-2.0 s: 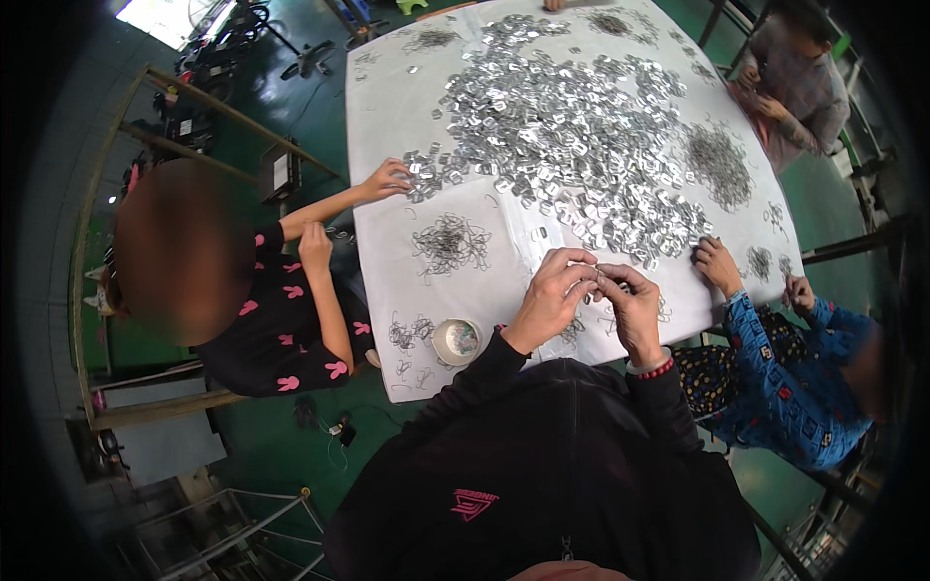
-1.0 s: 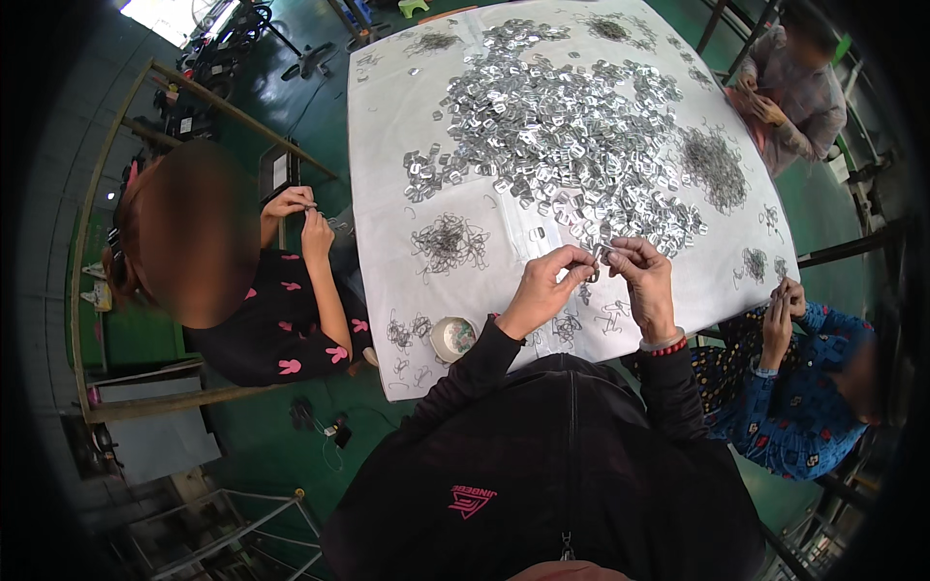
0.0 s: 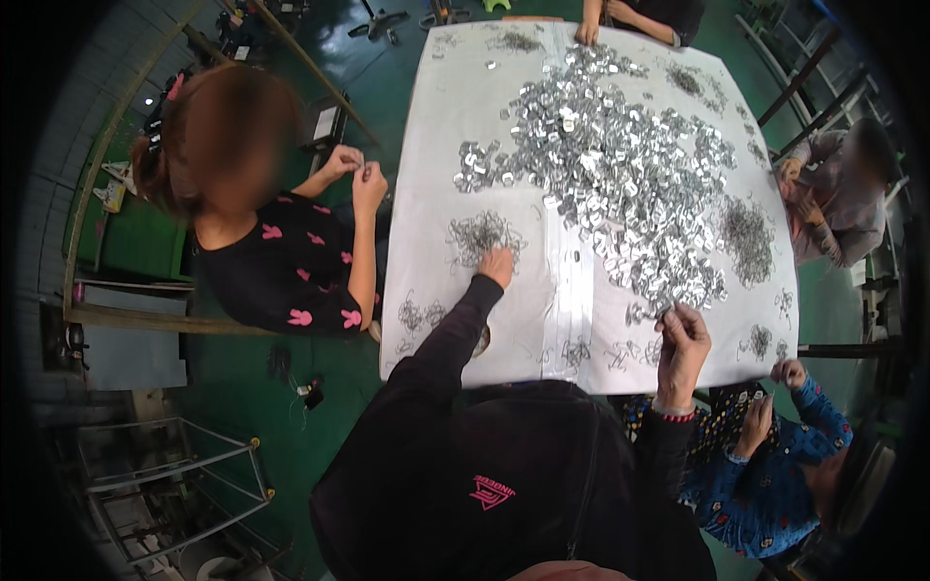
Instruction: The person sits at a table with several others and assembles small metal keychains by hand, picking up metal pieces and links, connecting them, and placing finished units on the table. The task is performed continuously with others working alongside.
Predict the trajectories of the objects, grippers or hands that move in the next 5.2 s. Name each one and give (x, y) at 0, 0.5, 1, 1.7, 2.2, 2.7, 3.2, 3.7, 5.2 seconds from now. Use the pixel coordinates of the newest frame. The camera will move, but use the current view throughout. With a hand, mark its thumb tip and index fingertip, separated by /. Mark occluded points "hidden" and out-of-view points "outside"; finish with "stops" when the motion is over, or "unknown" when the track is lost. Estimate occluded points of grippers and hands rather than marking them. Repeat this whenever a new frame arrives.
chain of linked metal buckles: (644, 312) (648, 308) (599, 323) (599, 317) (639, 299) (646, 299) (617, 314) (626, 301) (641, 284)
left hand: (509, 263)/(503, 263) (517, 230)/(511, 229) (609, 304)/(609, 296) (600, 311)/(604, 302) (630, 305)/(631, 298) (511, 277)/(506, 273) (583, 268)/(584, 261) (616, 294)/(622, 287) (630, 293)/(634, 284)
right hand: (669, 315)/(673, 304) (660, 312)/(666, 300) (612, 311)/(614, 302) (667, 310)/(679, 302) (651, 297)/(656, 283) (664, 296)/(668, 283) (645, 305)/(650, 291) (626, 299)/(628, 289) (655, 278)/(659, 267)

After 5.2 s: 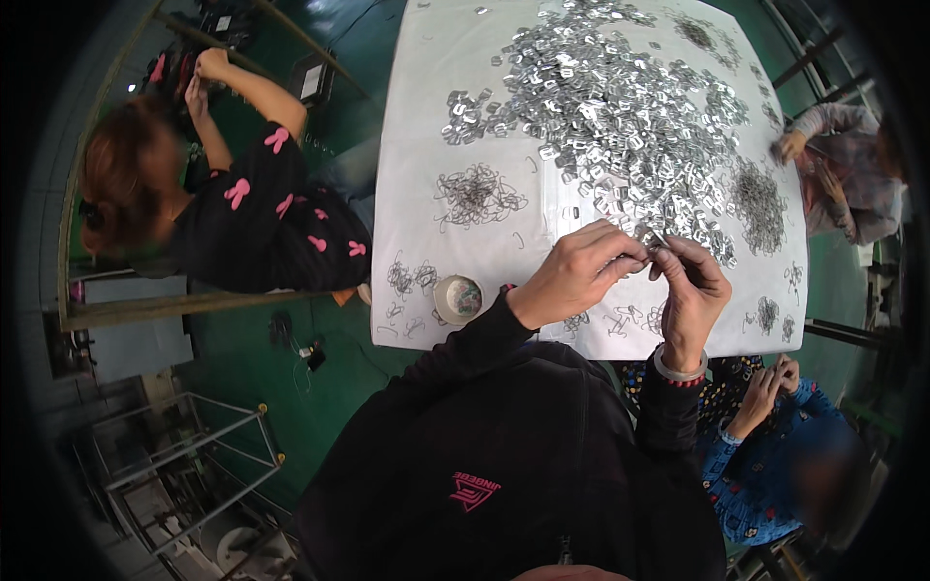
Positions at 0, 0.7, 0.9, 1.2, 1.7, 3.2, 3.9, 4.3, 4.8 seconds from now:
chain of linked metal buckles: (645, 257) (689, 269) (677, 246) (686, 260) (639, 297) (636, 274) (702, 222) (688, 238) (651, 258)
left hand: (632, 266)/(637, 256) (529, 237)/(526, 230) (552, 195)/(552, 189) (687, 242)/(679, 226) (650, 267)/(656, 261) (623, 249)/(630, 240) (686, 244)/(673, 227) (676, 261)/(666, 247) (571, 206)/(569, 205)
right hand: (661, 252)/(666, 239) (720, 242)/(721, 229) (731, 233)/(732, 213) (718, 230)/(716, 208) (656, 283)/(662, 270) (625, 254)/(632, 243) (737, 191)/(737, 165) (718, 235)/(719, 208) (732, 266)/(736, 252)

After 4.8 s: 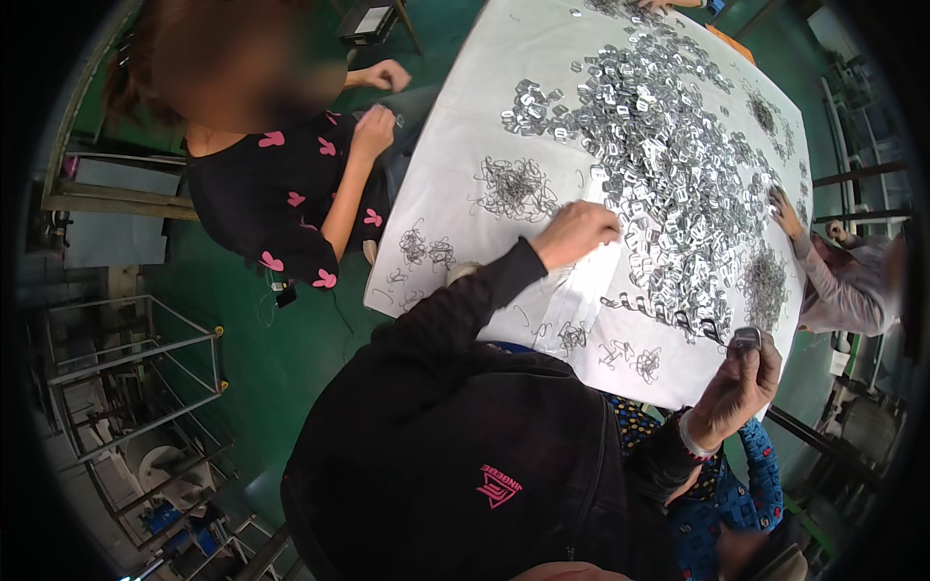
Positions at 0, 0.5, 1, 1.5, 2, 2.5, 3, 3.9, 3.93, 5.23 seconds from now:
chain of linked metal buckles: (683, 320) (695, 337) (704, 367) (715, 379) (708, 351) (723, 358) (726, 346) (722, 367) (720, 368) (705, 332)
left hand: (614, 238)/(612, 236) (562, 224)/(562, 217) (542, 210)/(537, 204) (535, 205)/(530, 200) (675, 269)/(680, 258) (732, 364)/(746, 350) (734, 365)/(733, 353) (718, 366)/(725, 357) (717, 365)/(723, 355) (565, 220)/(563, 214)
right hand: (748, 351)/(756, 341) (760, 361)/(768, 344) (746, 396)/(757, 385) (747, 400)/(759, 391) (734, 363)/(748, 352) (718, 354)/(734, 346) (661, 298)/(665, 295) (747, 351)/(763, 338) (749, 351)/(764, 338) (777, 355)/(792, 331)

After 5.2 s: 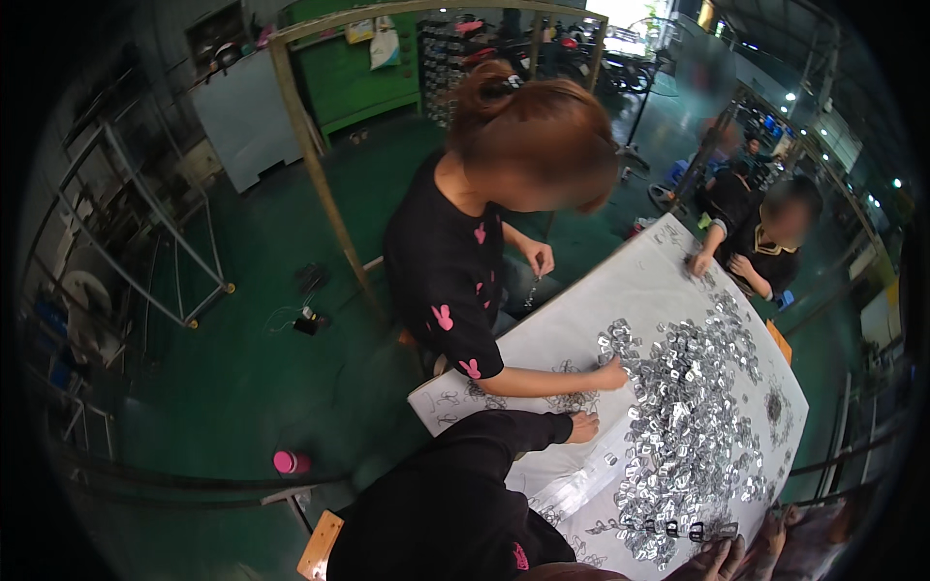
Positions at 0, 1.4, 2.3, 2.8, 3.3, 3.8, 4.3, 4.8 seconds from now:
chain of linked metal buckles: (671, 529) hidden (705, 498) (702, 507) (717, 492) (707, 514) (734, 524) (729, 519)
small metal buckle: hidden hidden hidden (744, 499) (740, 483) (747, 505) (769, 522) (760, 496)
left hand: (587, 434)/(588, 429) (717, 515)/(728, 508) (716, 480)/(726, 474) (711, 496)/(720, 494) (713, 489)/(719, 481) (599, 415)/(600, 410) (578, 415)/(580, 413) (706, 409)/(704, 409)
right hand: (721, 549)/(735, 536) (728, 543)/(744, 532) (624, 523)/(631, 522) (733, 501)/(766, 465) (741, 499)/(749, 487) (748, 520)/(759, 504) (768, 537)/(780, 522) (760, 511)/(770, 498)

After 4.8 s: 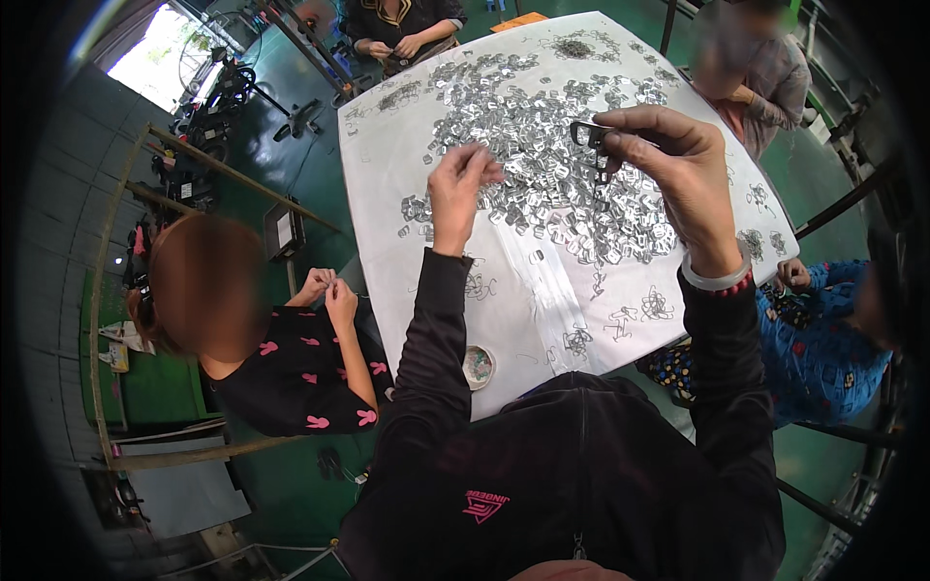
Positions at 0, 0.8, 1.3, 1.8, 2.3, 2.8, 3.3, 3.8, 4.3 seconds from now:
chain of linked metal buckles: (600, 192) (550, 171) (568, 209) (565, 166) (572, 237) (563, 177) (645, 289) (747, 450) (716, 423)
small metal buckle: (587, 135) (552, 141) (550, 158) (566, 146) (582, 182) hidden hidden hidden hidden
small metal buckle: hidden hidden hidden hidden (611, 172) (568, 134) hidden hidden hidden
left hand: (482, 160)/(486, 160) (535, 143)/(524, 121) (529, 160)/(509, 135) (546, 151)/(526, 123) (571, 186)/(563, 166) (559, 175)/(547, 159) (489, 273)/(484, 271) (494, 261)/(495, 257) (717, 406)/(720, 404)
right hand: (613, 139)/(601, 117) (631, 157)/(622, 155) (617, 253)/(622, 256) (607, 263)/(611, 259) (619, 179)/(610, 169) (604, 148)/(593, 106) (854, 273)/(858, 225) (821, 532)/(825, 517) (722, 433)/(725, 425)

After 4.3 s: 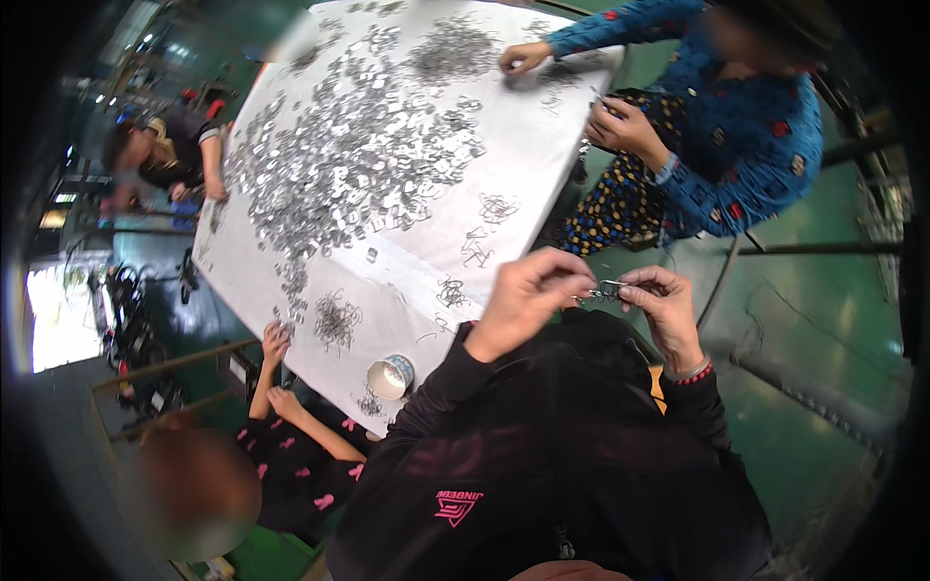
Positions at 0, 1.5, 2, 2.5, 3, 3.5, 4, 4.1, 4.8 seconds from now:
chain of linked metal buckles: (599, 290) (492, 315) (508, 315) (489, 333) (495, 277) (505, 282) (519, 297) (530, 297) (618, 320)
small metal buckle: hidden hidden hidden (468, 198) (496, 260) (527, 265) (557, 280) (560, 284) hidden
left hand: (576, 279)/(579, 273) (503, 320)/(493, 315) (514, 321)/(508, 316) (503, 328)/(497, 323) (499, 289)/(492, 284) (486, 298)/(464, 279) (368, 311)/(366, 316) (365, 311)/(364, 316) (599, 282)/(605, 276)
right hand: (625, 291)/(623, 280) (469, 171)/(465, 167) (465, 169)/(458, 164) (463, 186)/(454, 180) (506, 259)/(495, 248) (537, 264)/(530, 251) (569, 290)/(567, 275) (575, 294)/(575, 278) (640, 303)/(640, 285)

